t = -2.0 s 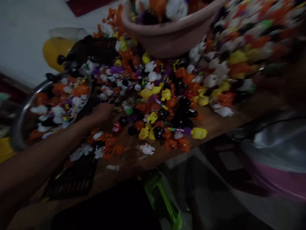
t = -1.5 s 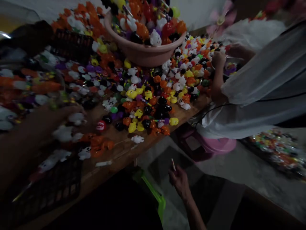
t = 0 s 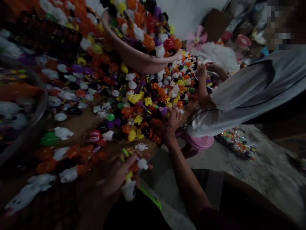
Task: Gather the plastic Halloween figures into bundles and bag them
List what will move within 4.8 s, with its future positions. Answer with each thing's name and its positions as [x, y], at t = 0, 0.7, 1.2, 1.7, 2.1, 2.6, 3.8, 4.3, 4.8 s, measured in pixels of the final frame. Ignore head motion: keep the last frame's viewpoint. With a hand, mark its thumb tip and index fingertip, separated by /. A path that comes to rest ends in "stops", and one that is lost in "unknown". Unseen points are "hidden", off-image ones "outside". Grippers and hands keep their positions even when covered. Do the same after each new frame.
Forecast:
white ghost figure with orange collar: [142, 164] [138, 150] [135, 141] [170, 129] [165, 117] hidden hidden hidden hidden
white skull figure: [129, 190] [128, 168] [128, 157] [164, 142] [160, 128] [153, 125] [154, 125] hidden hidden
yellow figure with purple collar: [165, 112] [149, 107] [134, 103] [190, 114] [169, 104] [163, 102] hidden hidden hidden
right hand: [165, 115]/[165, 109] [125, 103]/[127, 99] [134, 103]/[135, 98] [187, 113]/[187, 112] [169, 104]/[169, 98] [161, 102]/[163, 96] [186, 114]/[186, 111] [172, 147]/[166, 140] unknown

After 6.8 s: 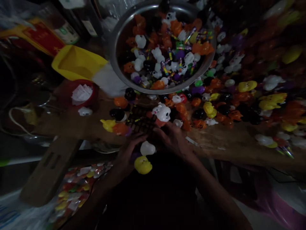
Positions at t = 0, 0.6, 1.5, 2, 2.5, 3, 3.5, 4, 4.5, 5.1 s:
white ghost figure with orange collar: [163, 114] [136, 110] [132, 120] [127, 122] [119, 124] stops
white skull figure: [148, 148] [139, 150] [140, 151] [137, 160] [141, 146] [133, 110] [130, 109] [126, 112] stops
yellow figure with purple collar: [143, 165] [136, 165] [136, 165] [118, 175] [124, 158] [115, 151] [114, 146] [136, 146] [150, 113] [138, 99]
black plastic grid rack: [142, 119] [142, 119] [148, 124] [143, 129] stops
left hand: [142, 150]/[143, 139] [134, 153]/[137, 142] [137, 155]/[140, 143] [135, 164]/[140, 149] [150, 159]/[151, 147] [137, 145]/[136, 134] [136, 144]/[138, 133] [147, 158]/[146, 140] [120, 163]/[125, 143] [126, 110]/[129, 108]
right hand: [153, 130]/[152, 127] [141, 121]/[140, 118] [131, 126]/[129, 125] [129, 127]/[129, 127] [142, 163]/[141, 162] [133, 116]/[132, 116] [130, 118]/[134, 119] [139, 167]/[140, 160] [151, 130]/[150, 130] [139, 110]/[137, 109]

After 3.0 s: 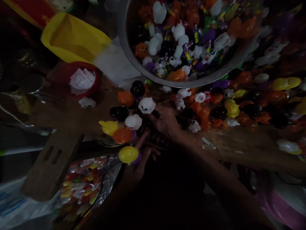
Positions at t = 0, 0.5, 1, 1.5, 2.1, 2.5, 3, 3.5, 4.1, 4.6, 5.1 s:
white skull figure: [147, 105] [142, 103] [142, 109] stops
yellow figure with purple collar: [129, 155] [128, 149] [157, 150] [174, 112] [153, 94] [165, 90] [145, 98] [152, 97] stops
white cat figure with red collar: [183, 93] [183, 93] [183, 93] [183, 93] [183, 93] [183, 93] [183, 93] [183, 93] [183, 93] [195, 115] [164, 125]
black plastic grid rack: [160, 131] [160, 131] [160, 131] [160, 131] [160, 131] [160, 131] [160, 131] [160, 131] [165, 130] [169, 130] [169, 130]
left hand: [150, 146]/[147, 132] [150, 146]/[150, 131] [164, 163]/[161, 142] [143, 179]/[149, 155] [144, 107]/[147, 104] [144, 107]/[146, 99] unknown
right hand: [146, 113]/[144, 112] [140, 113]/[144, 115] [157, 175]/[156, 165] [170, 132]/[167, 130] [152, 105]/[150, 104] [155, 103]/[154, 104] [151, 112]/[151, 113] [177, 120]/[171, 113] [201, 122]/[197, 118] [188, 133]/[182, 125] [178, 143]/[174, 137]

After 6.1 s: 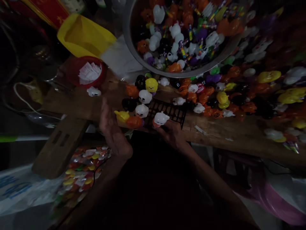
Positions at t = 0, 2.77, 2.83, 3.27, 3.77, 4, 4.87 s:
white cat figure with red collar: [161, 119] hidden hidden [144, 117] [150, 119] stops
white figure with yellow collar: [274, 135] [274, 135] [277, 138] [180, 118] hidden hidden [153, 113]
right hand: [154, 125]/[152, 125] [289, 152]/[286, 144] [286, 150]/[285, 142] [199, 126]/[194, 123] [156, 111]/[151, 111] [153, 112]/[149, 114] [191, 47]/[190, 52]

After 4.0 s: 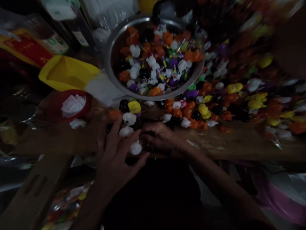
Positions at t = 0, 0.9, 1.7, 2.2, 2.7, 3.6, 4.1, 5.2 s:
white bear figure: hidden hidden [151, 121] [147, 127] [134, 137] stops
black figure with white collar: hidden hidden hidden hidden hidden hidden [159, 60] [146, 119]
left hand: [142, 147]/[139, 132] [140, 140]/[137, 136] [138, 144]/[135, 136] [138, 148]/[136, 142] [145, 142]/[148, 125] [142, 138]/[146, 131] [135, 141]/[142, 132] [133, 145]/[140, 124]
right hand: [139, 137]/[135, 139] [164, 73]/[165, 76] [144, 133]/[142, 132] [141, 137]/[141, 138] unknown

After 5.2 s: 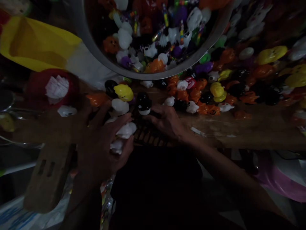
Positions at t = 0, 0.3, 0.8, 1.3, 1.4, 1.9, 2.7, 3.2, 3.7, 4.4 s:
black figure with white collar: [143, 104] [142, 105] [141, 110] [140, 112] [142, 114] [147, 112] [147, 110] [146, 112] hidden hidden
left hand: [128, 137]/[133, 113] [129, 135]/[130, 112] [134, 137]/[127, 103] [133, 127]/[131, 100] [132, 127]/[127, 98] [127, 125]/[120, 97] [128, 127]/[122, 98] [128, 127]/[129, 99] [140, 131]/[142, 113] [139, 128]/[140, 112]
right hand: [143, 115]/[143, 117] [140, 118]/[140, 120] [143, 118]/[144, 122] [143, 121]/[143, 121] [147, 121]/[146, 123] [143, 120]/[144, 123] [141, 120]/[143, 123] [147, 122]/[143, 124] [147, 123]/[132, 120] [175, 50]/[170, 53]

